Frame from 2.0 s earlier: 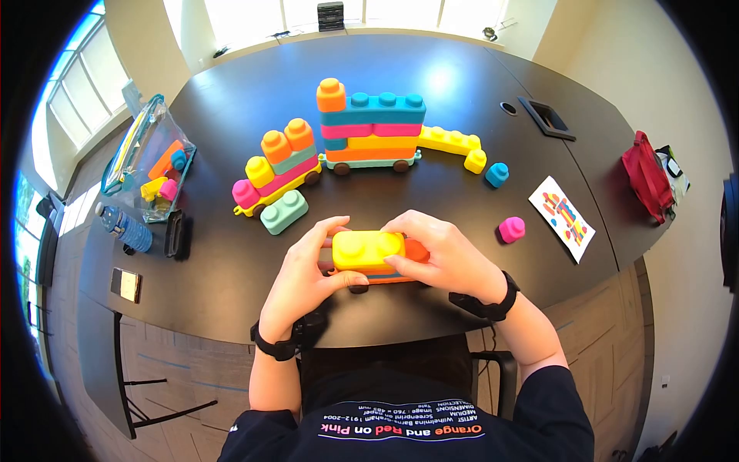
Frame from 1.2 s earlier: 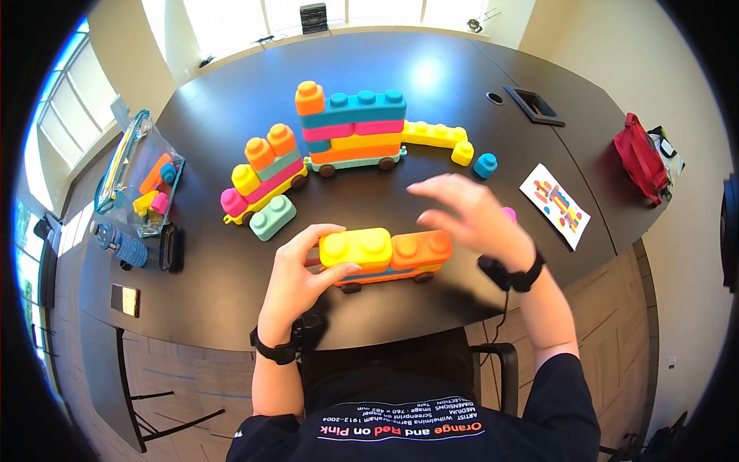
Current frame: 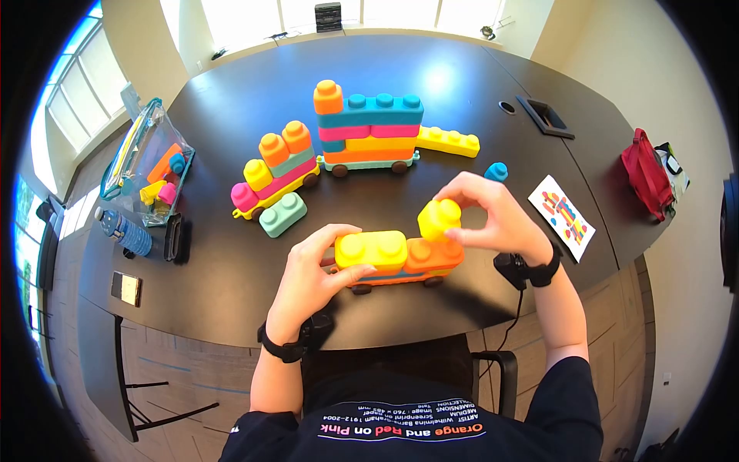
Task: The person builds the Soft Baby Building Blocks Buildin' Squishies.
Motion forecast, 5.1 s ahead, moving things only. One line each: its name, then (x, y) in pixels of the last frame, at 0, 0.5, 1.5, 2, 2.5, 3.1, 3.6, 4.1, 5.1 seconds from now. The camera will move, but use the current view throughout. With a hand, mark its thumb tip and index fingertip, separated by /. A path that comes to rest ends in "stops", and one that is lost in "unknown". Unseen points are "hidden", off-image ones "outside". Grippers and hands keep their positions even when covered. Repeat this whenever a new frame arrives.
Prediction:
small yellow one-stud block: (439, 219) (420, 247) stops
small blue one-stud block: (497, 172) (497, 172) (497, 172) (494, 174) (463, 245) (458, 247) (454, 246) stops
long yellow four-stud block: (448, 142) (448, 142) (448, 142) (448, 142) (448, 142) (448, 142) (448, 142) (447, 141) (485, 135)
right hand: (447, 229)/(440, 199) (425, 262)/(417, 230) (473, 194)/(473, 170) (492, 177)/(496, 161) (458, 256)/(448, 217) (452, 260)/(445, 218) (449, 261)/(441, 218) (475, 149)/(476, 134) (524, 139)/(529, 138)

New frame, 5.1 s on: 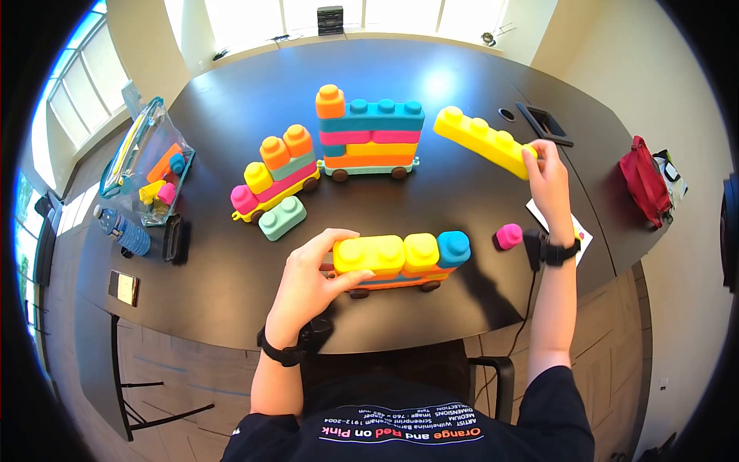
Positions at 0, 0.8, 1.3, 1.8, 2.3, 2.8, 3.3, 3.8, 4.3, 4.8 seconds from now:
yellow two-stud block: (368, 254) (371, 268) (372, 269) (372, 268) (365, 268) stops
small yellow one-stud block: (421, 251) (418, 269) (416, 268) (418, 266) (413, 268) (409, 269) stops
small blue one-stud block: (454, 248) (449, 268) (446, 265) (449, 266) (443, 268) (439, 268) stops
long yellow four-stud block: (485, 142) (402, 241) (400, 242) (404, 243) (397, 243) (399, 252) (399, 260) (390, 260) stops
mint green two-stud block: (282, 217) (282, 217) (282, 217) (282, 217) (288, 218) (399, 226) (401, 235) (394, 233) stops
small pink one-stud block: (509, 236) (509, 236) (509, 236) (509, 236) (509, 236) (509, 236) (509, 236) (509, 238) (480, 226) (461, 227)
left hand: (367, 270)/(356, 234) (356, 256)/(340, 204) (348, 250)/(340, 220) (325, 244)/(326, 212) (282, 228)/(272, 206) (375, 239)/(386, 200) (375, 253)/(391, 219) (347, 260)/(335, 220) stops
right hand: (524, 147)/(529, 146) (457, 238)/(458, 215) (449, 241)/(449, 217) (457, 246)/(453, 214) (448, 249)/(449, 215) (444, 249)/(444, 213) (442, 251)/(444, 214) (506, 244)/(508, 215) (469, 244)/(468, 197) (447, 248)/(445, 198)

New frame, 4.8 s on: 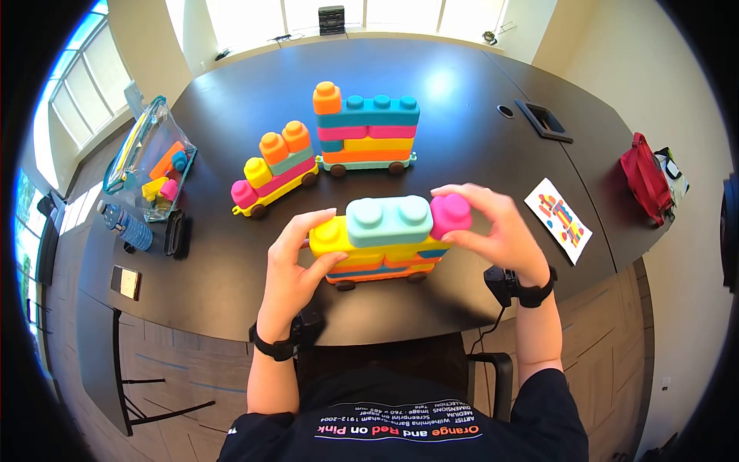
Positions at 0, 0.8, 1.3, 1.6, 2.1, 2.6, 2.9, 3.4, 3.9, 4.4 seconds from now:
block train car with orange base: (383, 263) (391, 254) (487, 171) (473, 158) (466, 157) (462, 164) (467, 173) stops
yellow two-stud block: (358, 259) (371, 256) (470, 155) (457, 141) (448, 141) (447, 148) (449, 159) stops
small yellow one-stud block: (398, 256) (413, 253) (507, 174) (491, 153) (481, 153) (479, 161) (484, 171) stops
small blue one-stud block: (431, 253) (446, 250) (532, 184) (512, 164) (502, 163) (500, 171) (505, 182) stops
long yellow four-stud block: (383, 248) (395, 244) (504, 153) (485, 135) (475, 135) (473, 144) (479, 154) stops
mint green two-stud block: (389, 221) (408, 216) (520, 131) (496, 115) (486, 116) (483, 123) (489, 134) stops
small pink one-stud block: (450, 215) (467, 214) (559, 156) (533, 135) (522, 135) (519, 143) (526, 154) stops
stepped block train car with yellow base: (276, 172) (276, 172) (281, 166) (282, 168) (281, 167) (282, 171) (279, 177) (279, 182) (272, 187) (272, 187)
left hand: (344, 249)/(331, 209) (351, 258)/(336, 198) (271, 165)/(256, 131) (268, 166)/(259, 145) (266, 167)/(260, 147) (267, 172)/(260, 151) (265, 179)/(257, 157) (263, 183)/(255, 161) (95, 288)/(82, 279) (100, 422)/(95, 436)
right hand: (439, 237)/(436, 188) (429, 259)/(426, 229) (515, 185)/(525, 159) (497, 166)/(507, 147) (488, 167)/(497, 148) (485, 178)/(493, 156) (490, 188)/(498, 165) (488, 189)/(498, 165) (628, 231)/(645, 218) (676, 356)/(682, 361)

